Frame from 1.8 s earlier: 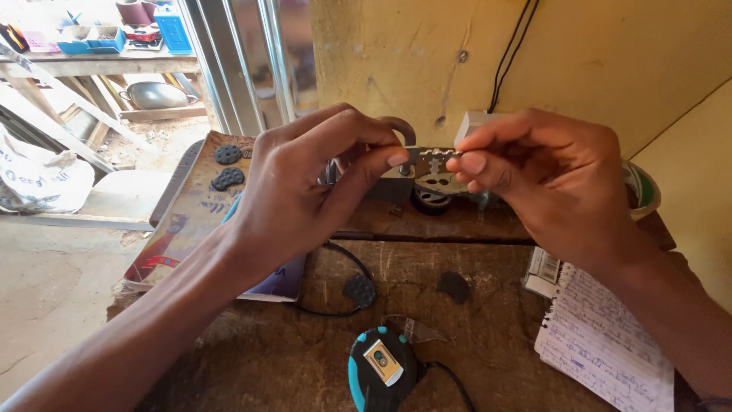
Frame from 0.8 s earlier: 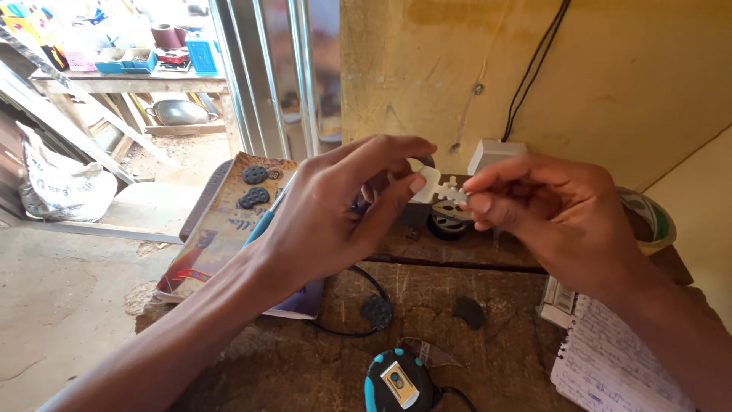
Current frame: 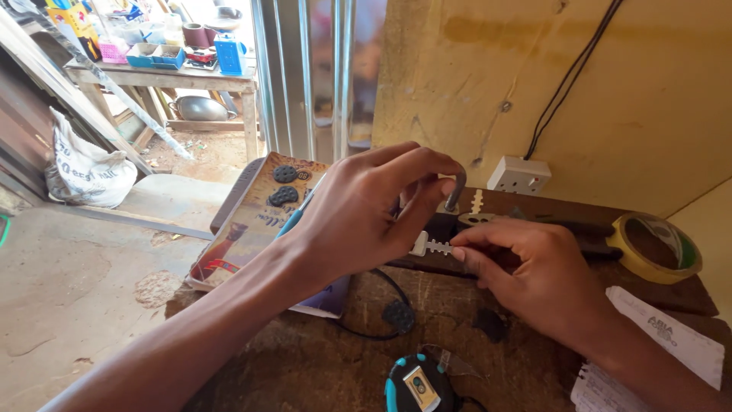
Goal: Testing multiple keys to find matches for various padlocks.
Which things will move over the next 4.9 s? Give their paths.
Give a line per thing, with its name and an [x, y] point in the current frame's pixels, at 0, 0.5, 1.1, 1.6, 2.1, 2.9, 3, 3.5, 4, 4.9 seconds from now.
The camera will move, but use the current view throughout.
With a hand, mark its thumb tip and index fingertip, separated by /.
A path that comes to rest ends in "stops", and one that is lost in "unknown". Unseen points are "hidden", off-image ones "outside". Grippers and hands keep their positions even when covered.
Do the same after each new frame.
silver notched key: [477, 203] [477, 203] [477, 203] [477, 203] [477, 203] [482, 208] [485, 204] [476, 215] [494, 205] [464, 177]
left hand: [443, 184]/[452, 172] [444, 194]/[451, 185] [404, 256]/[412, 258] [414, 253]/[434, 243] [441, 217]/[447, 206] [446, 218]/[449, 208] [443, 221]/[449, 207] [457, 226]/[464, 210] [471, 226]/[483, 200] [432, 175]/[439, 162]
right hand: [455, 253]/[453, 240] [451, 266]/[445, 244] [485, 239]/[472, 218] [492, 233]/[485, 207] [480, 231]/[465, 199] [490, 213]/[484, 199] [503, 202]/[496, 189] [500, 212]/[494, 203] [512, 207]/[495, 187] [501, 246]/[470, 216]

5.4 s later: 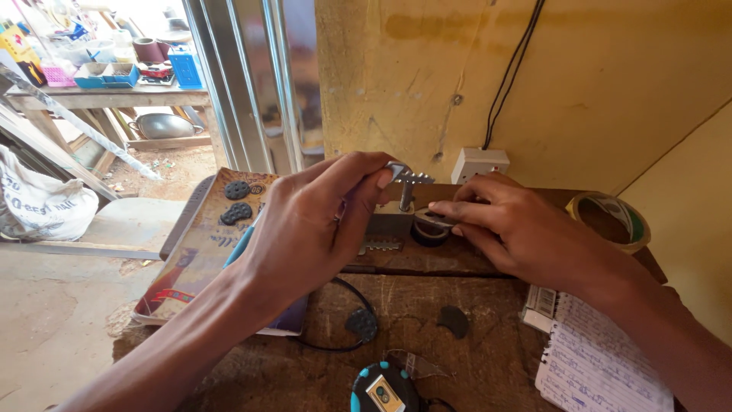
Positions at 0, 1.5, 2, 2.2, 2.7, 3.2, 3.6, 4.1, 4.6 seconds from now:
silver notched key: [408, 176] [428, 189] [429, 182] [432, 180] [427, 187] [429, 180] [433, 193] [419, 195] [433, 176]
left hand: [379, 180]/[384, 162] [403, 203]/[407, 179] [404, 199]/[408, 154] [407, 206]/[412, 160] [403, 191]/[403, 155] [409, 203]/[412, 162] [405, 198]/[402, 188] [388, 189]/[397, 173] [403, 198]/[407, 168]
right hand: [458, 233]/[434, 210] [467, 189]/[458, 176] [474, 190]/[461, 176] [476, 192]/[466, 173] [471, 197]/[457, 176] [467, 198]/[455, 177] [476, 188]/[463, 177] [465, 215]/[451, 194] [475, 183]/[459, 166]

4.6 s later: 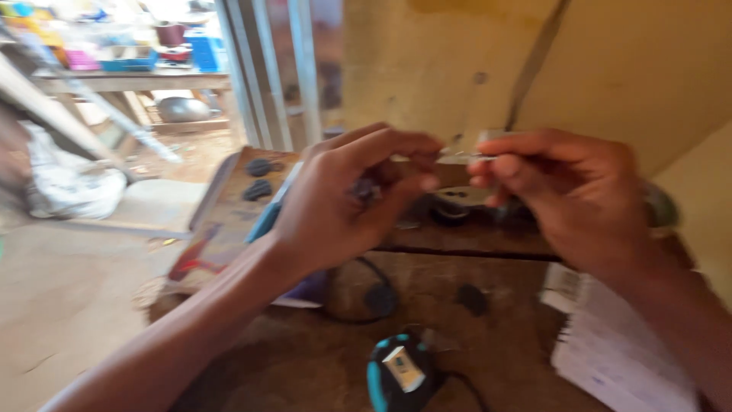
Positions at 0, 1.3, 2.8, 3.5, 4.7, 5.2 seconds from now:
silver notched key: [408, 225] [408, 225] [408, 225] [416, 251] [450, 184] [452, 180]
silver notched key: [460, 157] [428, 193] [418, 200] stops
left hand: [428, 179]/[432, 148] [415, 153]/[416, 142] [397, 218]/[376, 222] [381, 255]/[381, 251] [431, 200]/[434, 167] [425, 183]/[436, 172]
right hand: [503, 165]/[486, 147] [462, 216]/[448, 197] [448, 228]/[451, 203] [440, 262]/[438, 240] [482, 201]/[472, 207] [495, 187]/[477, 201]

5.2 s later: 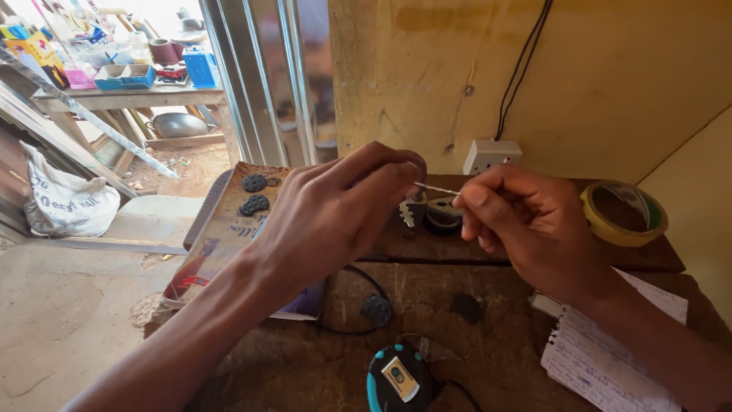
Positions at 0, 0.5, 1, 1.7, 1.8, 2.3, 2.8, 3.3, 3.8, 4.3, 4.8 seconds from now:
silver notched key: [435, 189] [436, 192] [440, 184] [443, 173] [434, 176] [373, 109] [434, 176] [437, 169] [434, 171] [433, 182] [441, 176]
left hand: [407, 192]/[418, 181] [414, 197]/[420, 186] [425, 206]/[435, 163] [416, 191]/[420, 163] [411, 179]/[415, 166] [341, 111]/[345, 97] [421, 196]/[415, 164] [411, 172]/[417, 153] [408, 174]/[410, 163] [408, 189]/[407, 181] [421, 202]/[423, 154]
right hand: [475, 194]/[460, 208] [474, 192]/[460, 180] [494, 181]/[474, 171] [476, 190]/[461, 169] [476, 191]/[458, 175] [479, 186]/[460, 171] [483, 173]/[466, 162] [486, 179]/[464, 166] [479, 184]/[463, 174] [476, 180]/[455, 173] [476, 187]/[461, 169]

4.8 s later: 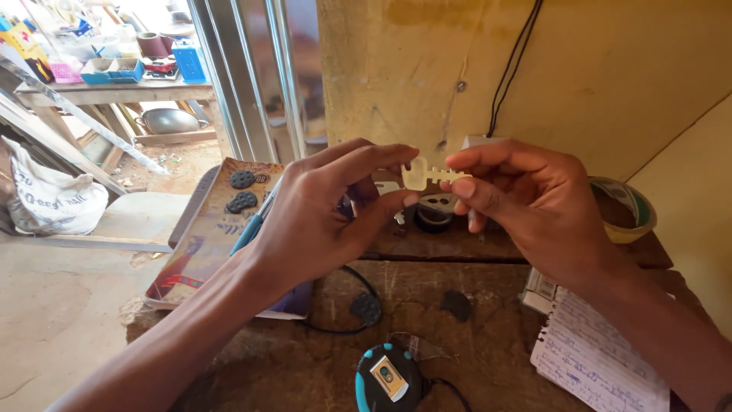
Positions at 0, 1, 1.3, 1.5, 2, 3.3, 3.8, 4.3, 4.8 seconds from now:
silver notched key: [431, 175] [432, 171] [434, 179] [447, 176] [634, 156] [596, 181] [600, 188] [597, 199] [591, 207]
left hand: [411, 201]/[413, 153] [406, 185]/[414, 148] [411, 187]/[408, 168] [411, 191]/[416, 162] [416, 218]/[425, 198] [412, 225]/[420, 218] stops
right hand: [466, 187]/[452, 168] [469, 187]/[459, 160] [462, 189]/[462, 180] [478, 177]/[466, 170] [651, 143]/[627, 145] [603, 170]/[600, 162] [604, 179]/[611, 179] [605, 186]/[602, 187] [582, 196]/[596, 194]

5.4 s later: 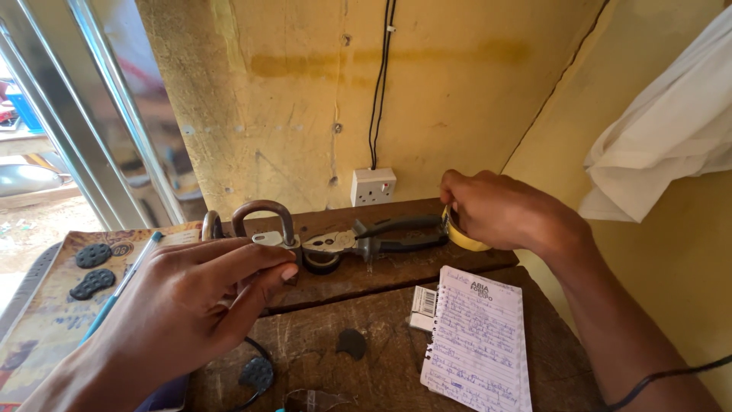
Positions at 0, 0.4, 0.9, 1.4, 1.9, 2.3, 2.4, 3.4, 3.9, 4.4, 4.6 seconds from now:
round black studded pad: [93, 255] [93, 255] [93, 255] [93, 255] hidden hidden hidden [188, 211] [311, 245] [304, 244] [283, 234]
left hand: [279, 277]/[288, 269] [281, 278]/[287, 270] [281, 267]/[285, 257] [260, 239]/[261, 224] [127, 184]/[145, 175] [88, 248]/[94, 249] [95, 250]/[100, 251] [206, 235]/[204, 166] [298, 271]/[302, 219] [290, 259]/[291, 220] [276, 241]/[271, 225]
right hand: [460, 211]/[454, 205] [454, 222]/[447, 200] [445, 162]/[437, 155] [344, 240]/[340, 228] [351, 221]/[342, 210] [349, 220]/[340, 209] [352, 220]/[341, 208] [338, 243]/[336, 226] [338, 261]/[332, 216] [336, 260]/[321, 213] [320, 246]/[310, 195]

